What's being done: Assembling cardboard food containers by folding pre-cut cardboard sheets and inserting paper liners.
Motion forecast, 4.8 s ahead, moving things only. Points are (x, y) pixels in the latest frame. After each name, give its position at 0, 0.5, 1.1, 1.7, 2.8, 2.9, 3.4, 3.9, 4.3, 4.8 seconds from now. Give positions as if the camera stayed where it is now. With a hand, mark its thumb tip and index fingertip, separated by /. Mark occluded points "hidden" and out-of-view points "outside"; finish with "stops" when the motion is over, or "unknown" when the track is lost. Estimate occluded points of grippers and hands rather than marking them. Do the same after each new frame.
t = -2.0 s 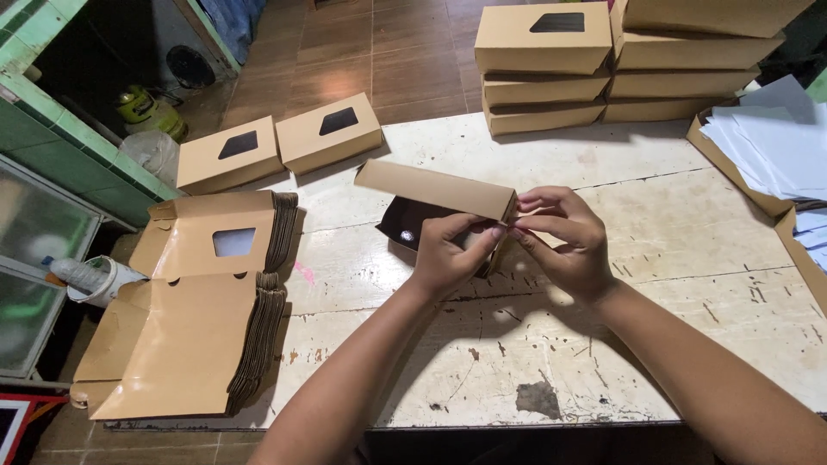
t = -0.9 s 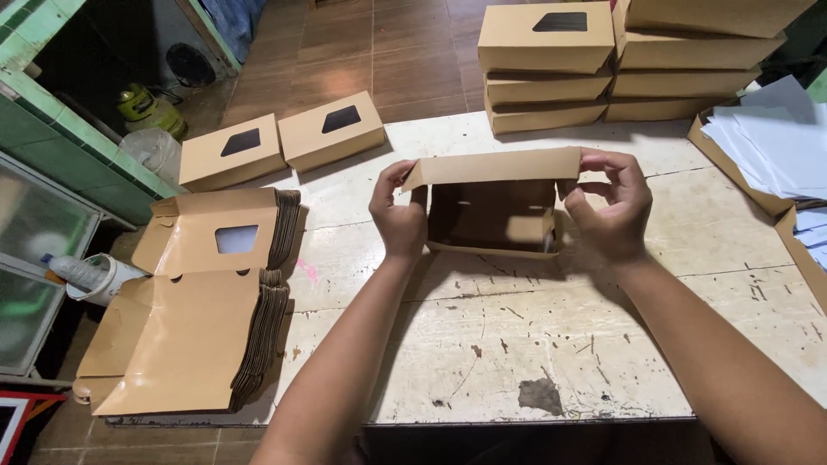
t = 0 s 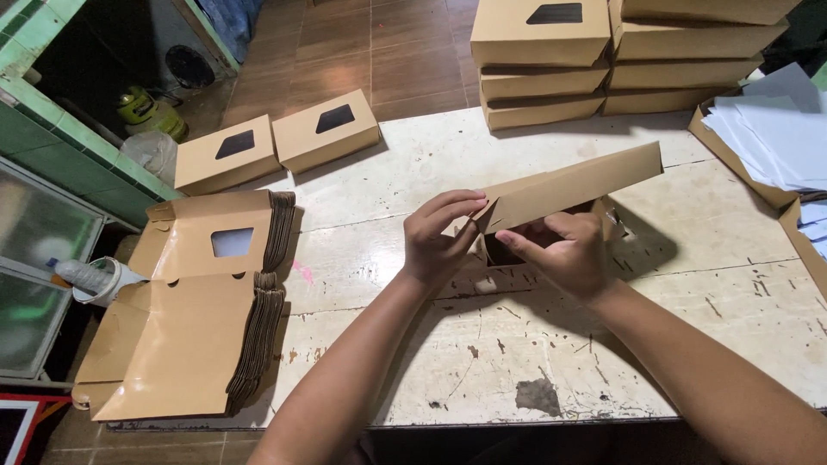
brown cardboard box with window lid: (556, 207) (558, 200) (559, 203) (562, 203) (548, 195) (544, 195) (501, 185) (491, 203) (497, 212) (498, 217)
white paper liner sheet: hidden hidden hidden hidden hidden hidden hidden hidden (786, 121) (803, 113)
left hand: (481, 214)/(486, 206) (483, 211)/(489, 205) (496, 222)/(497, 215) (495, 223)/(500, 215) (501, 232)/(493, 186) (500, 231)/(489, 181) (465, 201)/(394, 161) (439, 213)/(392, 166) (448, 211)/(408, 163) (443, 221)/(406, 167)
right hand: (508, 235)/(530, 243) (514, 227)/(530, 235) (527, 233)/(532, 235) (523, 226)/(527, 226) (506, 226)/(520, 231) (500, 229)/(514, 230) (486, 270)/(497, 269) (575, 183)/(573, 187) (781, 154)/(788, 135) (815, 142)/(810, 135)

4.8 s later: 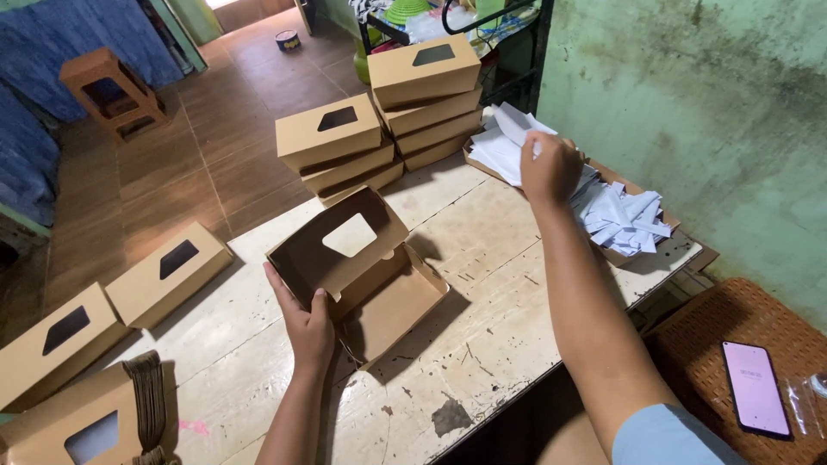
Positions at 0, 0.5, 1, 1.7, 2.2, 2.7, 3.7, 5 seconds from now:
brown cardboard box with window lid: (362, 274) (372, 270) (362, 273) (353, 275) (367, 275) (352, 268) (357, 285) (343, 263)
white paper liner sheet: (517, 127) (430, 182) (386, 326) (385, 317) stops
small white paper strip: hidden hidden hidden (619, 191) (508, 183) (336, 332) (336, 332) hidden
left hand: (316, 299)/(262, 267) (313, 283)/(256, 264) (317, 284)/(260, 259) (317, 290)/(267, 260) (322, 289)/(273, 255) (309, 285)/(255, 244) (278, 287)/(260, 258) (310, 300)/(302, 270)
right hand: (531, 141)/(527, 138) (435, 223)/(444, 223) (407, 304)/(402, 299) (620, 198)/(619, 181) (513, 184)/(505, 170) (370, 281)/(370, 280) (388, 225)/(385, 215) (398, 266)/(382, 237)

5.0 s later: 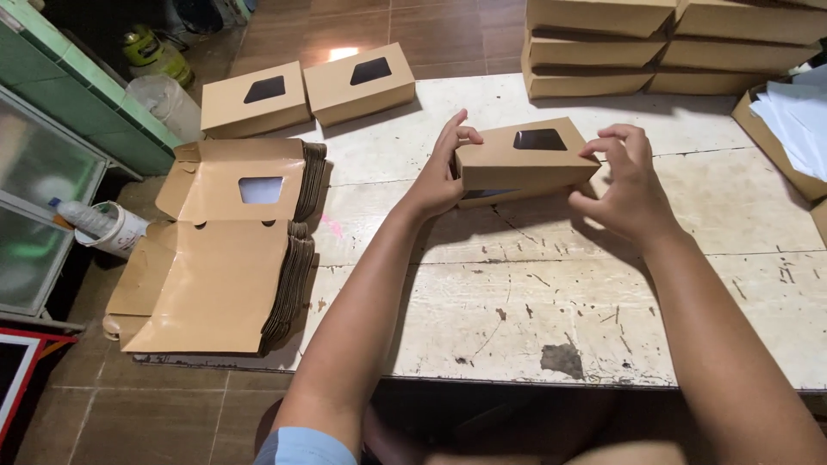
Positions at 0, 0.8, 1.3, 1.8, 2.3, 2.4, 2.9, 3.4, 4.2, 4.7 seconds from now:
brown cardboard box with window lid: (523, 160) (545, 136) (546, 139) (547, 151) (557, 146) (559, 147) (570, 158) (572, 157) (547, 188) (545, 159)
left hand: (470, 179)/(482, 146) (486, 147)/(482, 138) (489, 153)/(486, 147) (486, 178)/(489, 177) (498, 191)/(489, 187) (497, 192)/(487, 186) (498, 185)/(496, 184) (496, 182)/(492, 182) (500, 155)/(497, 154) (482, 151)/(484, 129)
right hand: (577, 194)/(582, 155) (576, 171)/(584, 131) (571, 175)/(580, 134) (556, 190)/(567, 151) (536, 196)/(536, 158) (532, 196)/(536, 159) (524, 192)/(532, 161) (524, 194)/(529, 163) (569, 186)/(622, 135) (558, 182)/(634, 120)

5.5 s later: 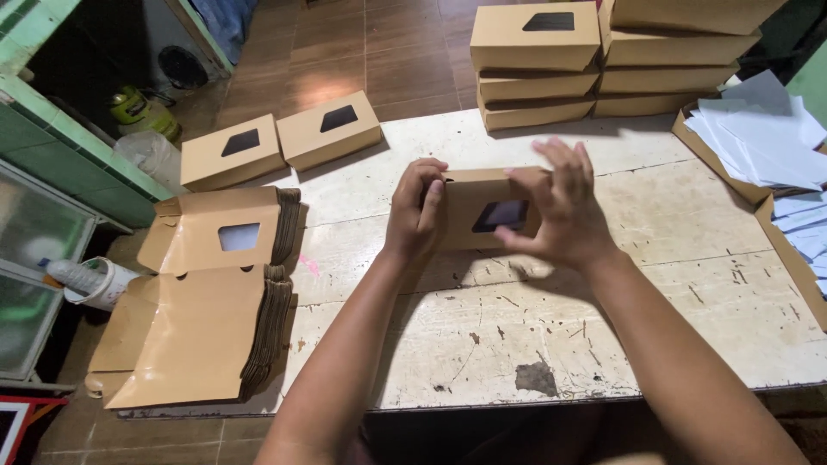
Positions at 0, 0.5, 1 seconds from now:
brown cardboard box with window lid: (488, 209) (474, 210) (461, 198)
left hand: (436, 180)/(442, 183) (415, 154)/(428, 153) (376, 172)/(357, 137)
right hand: (491, 231)/(508, 173) (483, 250)/(469, 184) (472, 240)/(478, 169)

